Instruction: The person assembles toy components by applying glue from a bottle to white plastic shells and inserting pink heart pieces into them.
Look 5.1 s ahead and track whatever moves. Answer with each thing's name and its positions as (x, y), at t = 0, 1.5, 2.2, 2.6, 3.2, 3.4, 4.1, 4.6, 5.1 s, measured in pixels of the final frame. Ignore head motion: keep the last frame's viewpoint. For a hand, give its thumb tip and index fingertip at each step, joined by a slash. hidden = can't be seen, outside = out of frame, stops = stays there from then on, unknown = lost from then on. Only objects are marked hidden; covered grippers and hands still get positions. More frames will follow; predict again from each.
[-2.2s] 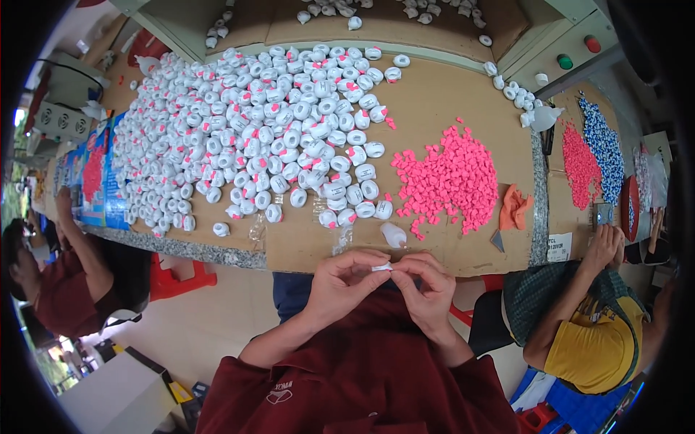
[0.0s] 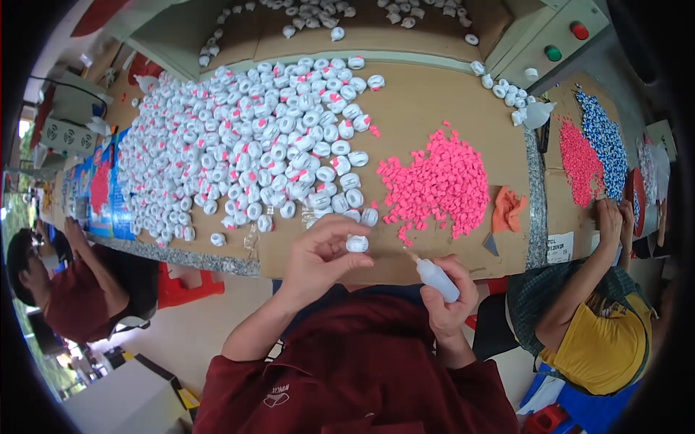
translucent glue bottle: (435, 278) (411, 263) (385, 245) (385, 245) (385, 245) (385, 245) (385, 245) (385, 245) (398, 252)
white plastic shell: (356, 244) (345, 266) (363, 270) (375, 277) (377, 286) (379, 288) (378, 280) hidden hidden
pink heart piece: hidden hidden (408, 244) (385, 272) (386, 278) (387, 288) (385, 284) hidden hidden
left hand: (364, 257)/(366, 226) (351, 277)/(350, 250) (359, 283)/(362, 260) (371, 289)/(371, 269) (376, 298)/(377, 277) (374, 296)/(377, 279) (375, 291)/(379, 274) (306, 180)/(296, 159) (350, 52)/(357, 46)
right hand: (421, 286)/(437, 260) (404, 270)/(417, 246) (416, 255)/(419, 246) (394, 278)/(393, 267) (394, 286)/(393, 279) (394, 288)/(398, 274) (386, 284)/(394, 279) (379, 260)/(399, 238) (385, 260)/(400, 240)

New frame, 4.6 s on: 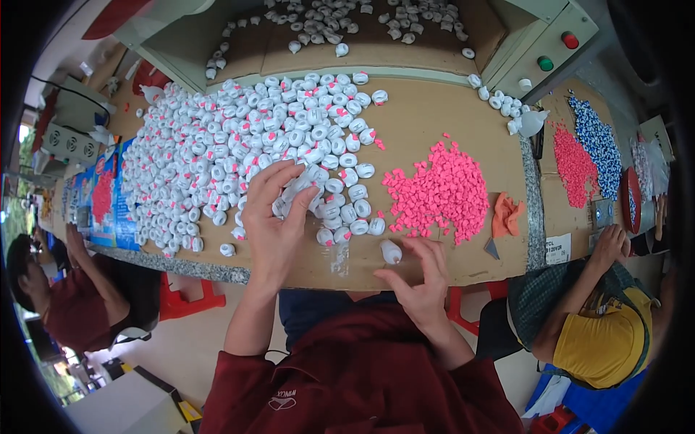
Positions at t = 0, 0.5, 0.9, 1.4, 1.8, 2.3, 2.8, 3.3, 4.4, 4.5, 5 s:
translucent glue bottle: (391, 252) (405, 258) (406, 262) (406, 262) (428, 262) (431, 291) (419, 291) (431, 283) (387, 255) stops
white plastic shell: hidden hidden hidden hidden (363, 126) (356, 262) (365, 267) (362, 266) (364, 281) (368, 282) (385, 292)
pink heart piece: hidden hidden hidden hidden hidden hidden hidden hidden (400, 242) (408, 258) (393, 293)
left hand: (315, 192)/(305, 172) (352, 68)/(359, 62) (349, 111)/(351, 100) (368, 112)/(373, 98) (367, 143)/(371, 111) (351, 271)/(352, 245) (360, 278)/(362, 256) (359, 277)/(360, 253) (361, 292)/(361, 268) (366, 292)/(365, 271) (382, 302)/(379, 289)
right hand: (386, 268)/(404, 245) (391, 267)/(405, 247) (390, 270)/(406, 250) (390, 269)/(406, 251) (408, 269)/(424, 246) (412, 298)/(425, 274) (404, 298)/(414, 276) (412, 294)/(424, 269) (411, 248)/(411, 241) (414, 264)/(416, 255) (395, 299)/(401, 288)

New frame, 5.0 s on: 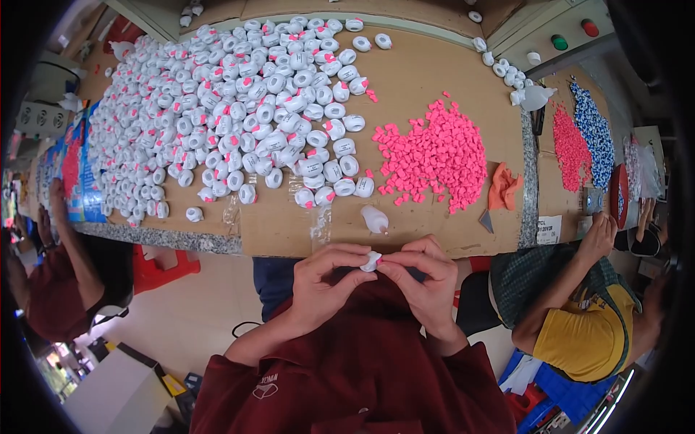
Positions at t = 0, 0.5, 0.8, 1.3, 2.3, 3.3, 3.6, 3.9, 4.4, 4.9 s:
translucent glue bottle: (375, 219) (375, 219) (375, 219) (371, 221) (427, 247) (416, 269) (424, 252) (385, 219) (375, 215) (375, 215)
white plastic shell: hidden hidden hidden hidden (363, 154) (348, 237) (346, 238) (341, 248) (356, 255) (372, 252)
pink heart piece: hidden hidden hidden hidden hidden hidden hidden hidden (413, 203) (386, 246)
left hand: (367, 272)/(364, 258) (366, 271)/(367, 257) (328, 172)/(325, 153) (317, 48)/(333, 41) (353, 165)/(362, 135) (346, 248)/(351, 226) (347, 252)/(351, 229) (340, 262)/(342, 238) (351, 268)/(356, 243) (369, 266)/(367, 242)
right hand: (381, 269)/(388, 257) (376, 267)/(383, 257) (377, 243)/(398, 218) (369, 236)/(380, 212) (413, 256)/(429, 226) (401, 273)/(410, 247) (405, 265)/(420, 234) (379, 232)/(392, 210) (420, 209)/(427, 201) (393, 253)/(394, 243)

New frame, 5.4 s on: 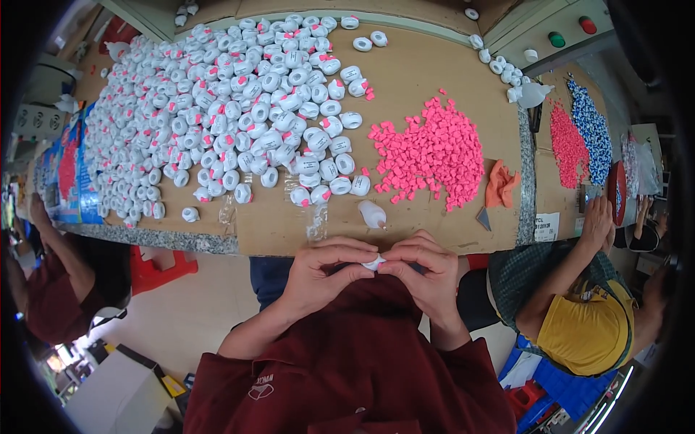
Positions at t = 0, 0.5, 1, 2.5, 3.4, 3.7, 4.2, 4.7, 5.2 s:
translucent glue bottle: (372, 214) (372, 214) (400, 223) (398, 234) (413, 225) (408, 222) (416, 225) (415, 261) (420, 266)
white plastic shell: (374, 263) (354, 233) hidden hidden hidden hidden hidden hidden hidden
pink heart piece: (379, 268) (359, 239) hidden hidden hidden hidden hidden hidden hidden
white plastic shell: hidden hidden hidden hidden hidden hidden (319, 202) (358, 254) (354, 250)
white plastic shell: hidden hidden hidden hidden hidden hidden (307, 230) (337, 260) (330, 259)
white plastic shell: hidden hidden hidden hidden (359, 176) (362, 191) stops
left hand: (367, 273)/(373, 255) (344, 242)/(350, 226) (394, 88)/(399, 74) (407, 96)/(406, 79) (364, 192)/(356, 152) (358, 190)/(342, 144) (291, 193)/(323, 175) (345, 258)/(365, 237) (349, 256)/(363, 232)
right hand: (386, 262)/(389, 252) (372, 254)/(387, 239) (385, 226)/(400, 210) (379, 236)/(395, 219) (398, 227)/(411, 209) (393, 227)/(406, 208) (406, 228)/(420, 203) (407, 271)/(412, 238) (404, 277)/(415, 240)

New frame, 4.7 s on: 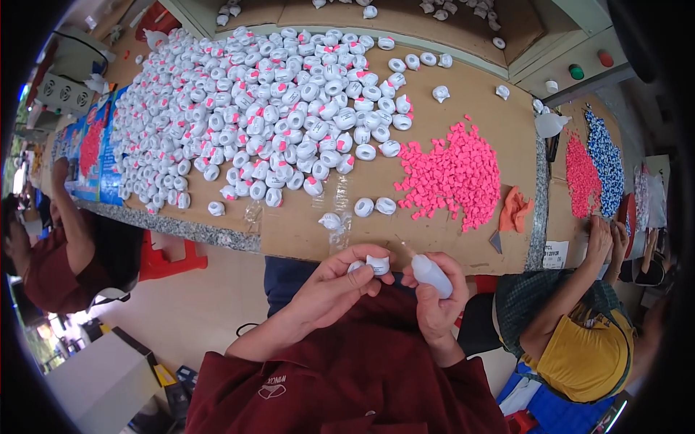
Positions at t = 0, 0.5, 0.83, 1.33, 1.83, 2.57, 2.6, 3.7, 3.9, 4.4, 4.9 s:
translucent glue bottle: (430, 275) (434, 280) (433, 293) (432, 289) (428, 253) (397, 236) (397, 236) (397, 236) (397, 236) (429, 278) (431, 287)
white plastic shell: (377, 264) (373, 260) (369, 254) (367, 252) (365, 253) (374, 262) (375, 263) (357, 221) (329, 193) (338, 181) (338, 181)
pink heart piece: hidden hidden hidden hidden hidden (427, 239) (423, 248) (365, 221) (338, 195) hidden hidden
white plastic shell: (356, 268) (350, 266) (342, 260) (340, 259) (340, 261) (348, 267) (348, 267) (336, 235) (342, 241) (358, 256) (362, 252)
left hand: (365, 266)/(385, 248) (369, 265)/(384, 244) (354, 254)/(369, 234) (355, 254)/(369, 233) (358, 263)/(366, 236) (366, 271)/(370, 246) (368, 273)/(371, 247) (358, 235)/(356, 213) (340, 212)/(334, 180) (356, 265)/(364, 235) (356, 262)/(364, 233)
right hand: (422, 284)/(429, 253) (418, 289)/(431, 256) (417, 304)/(430, 275) (415, 294)/(429, 269) (416, 257)/(431, 237) (429, 246)/(435, 238) (424, 254)/(431, 246) (396, 268)/(409, 256) (393, 251)/(414, 231) (412, 290)/(427, 258) (411, 298)/(428, 269)

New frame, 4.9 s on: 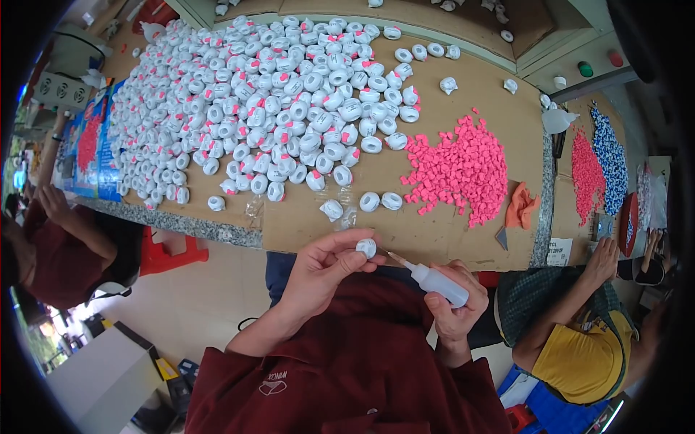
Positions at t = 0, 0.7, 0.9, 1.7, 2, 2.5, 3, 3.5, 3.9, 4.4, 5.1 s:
translucent glue bottle: (438, 284) (431, 284) (434, 282) (402, 225) (402, 225) (402, 225) (402, 225) (402, 225) (402, 225) (431, 246) (421, 277)
white plastic shell: (366, 247) (368, 249) (367, 248) (361, 253) (373, 254) (393, 272) (390, 271) (393, 272) (337, 241) (328, 198) (328, 198)
pink heart piece: hidden hidden hidden hidden (425, 214) (398, 276) (394, 277) (366, 259) (343, 245) hidden hidden
white plastic shell: (331, 209) (331, 209) (331, 209) (331, 209) (331, 209) (331, 209) (331, 209) (331, 209) (331, 209) (347, 198) (361, 234)
left hand: (361, 258)/(369, 228) (365, 260)/(367, 235) (365, 260)/(366, 235) (360, 266)/(359, 241) (367, 267)/(370, 241) (381, 278)/(392, 262) (385, 281)/(392, 261) (387, 284)/(393, 264) (343, 252)/(339, 237) (346, 213)/(342, 190) (357, 248)/(360, 223)
right hand: (417, 295)/(434, 265) (414, 291)/(428, 266) (416, 290)/(430, 265) (430, 231)/(436, 219) (431, 224)/(432, 217) (406, 275)/(412, 259) (400, 277)/(404, 268) (397, 274)/(403, 268) (394, 264)/(413, 252) (409, 253)/(428, 232) (409, 287)/(419, 263)

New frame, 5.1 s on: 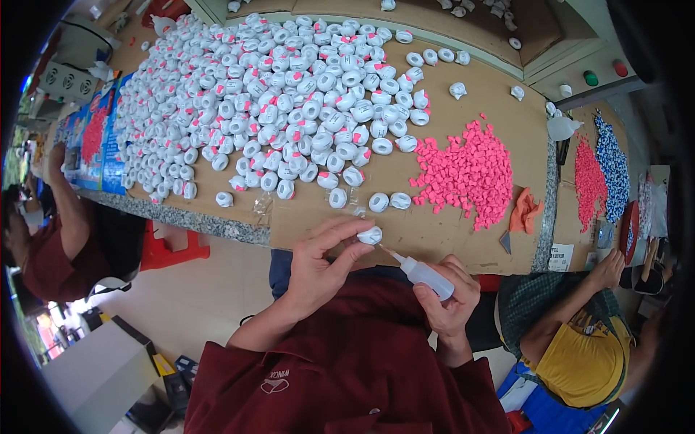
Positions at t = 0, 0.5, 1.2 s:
translucent glue bottle: (427, 278) (450, 262) (408, 225)
white plastic shell: (369, 234) (370, 235) (373, 250)
left hand: (365, 248)/(369, 223) (365, 248)/(368, 223) (369, 263)/(372, 239)
right hand: (415, 287)/(425, 264) (431, 270)/(444, 248) (443, 219)/(446, 214)

